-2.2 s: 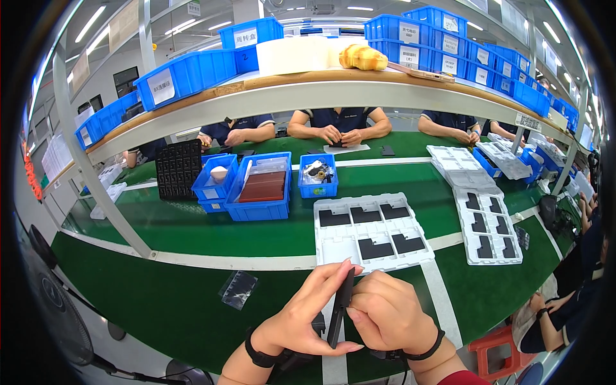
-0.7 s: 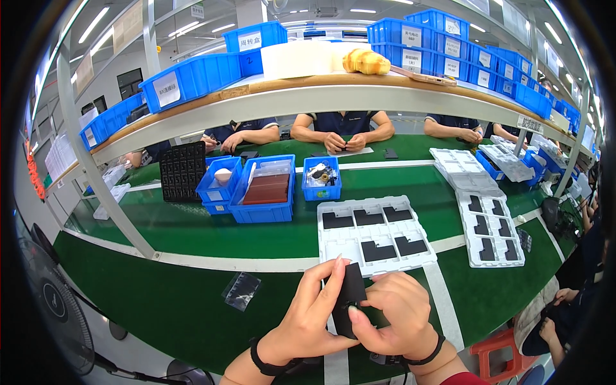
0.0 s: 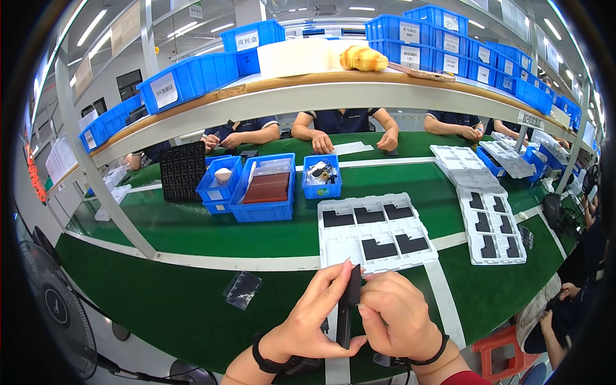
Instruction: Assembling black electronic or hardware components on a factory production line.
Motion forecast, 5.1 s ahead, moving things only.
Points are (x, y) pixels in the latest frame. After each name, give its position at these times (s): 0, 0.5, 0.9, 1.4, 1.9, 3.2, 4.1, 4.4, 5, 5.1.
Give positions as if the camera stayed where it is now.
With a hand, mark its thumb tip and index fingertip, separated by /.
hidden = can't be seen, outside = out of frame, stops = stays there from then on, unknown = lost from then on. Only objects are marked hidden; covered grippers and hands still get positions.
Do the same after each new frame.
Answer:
black L-shaped flat component: (347, 306) (349, 317) (353, 315) (332, 289) (333, 299) (322, 290) (326, 288) (336, 294) (346, 313) (337, 327)
left hand: (364, 335)/(355, 262) (362, 341)/(362, 272) (362, 339)/(367, 273) (343, 335)/(306, 241) (324, 338)/(331, 246) (299, 272)/(292, 249) (339, 317)/(313, 244) (362, 330)/(343, 263) (322, 322)/(318, 270) (320, 329)/(313, 277)
right hand: (364, 305)/(366, 299) (365, 318)/(368, 313) (364, 310)/(372, 306) (354, 273)/(339, 277) (357, 279)/(347, 278) (334, 284)/(336, 278) (331, 274)/(328, 273) (354, 270)/(353, 261) (332, 289)/(315, 305) (328, 298)/(309, 320)

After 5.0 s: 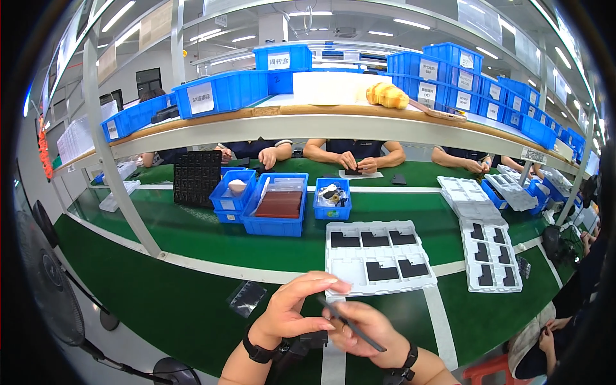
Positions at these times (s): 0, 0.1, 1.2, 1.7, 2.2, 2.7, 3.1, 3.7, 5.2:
black L-shaped flat component: (351, 325) (345, 335) (337, 297) (316, 295) (337, 288) (347, 286) (364, 272) (352, 275) (349, 274)
left hand: (331, 330)/(335, 282) (329, 336)/(330, 287) (328, 297)/(338, 274) (318, 279)/(317, 282) (261, 263)/(311, 264) (177, 366)/(234, 321) outside outside unknown
right hand: (341, 302)/(324, 315) (337, 309)/(317, 329) (359, 294)/(359, 286) (339, 299)/(344, 292) (364, 290)/(364, 284) (370, 283)/(371, 278) (372, 267)/(373, 272) (361, 281)/(369, 265) unknown

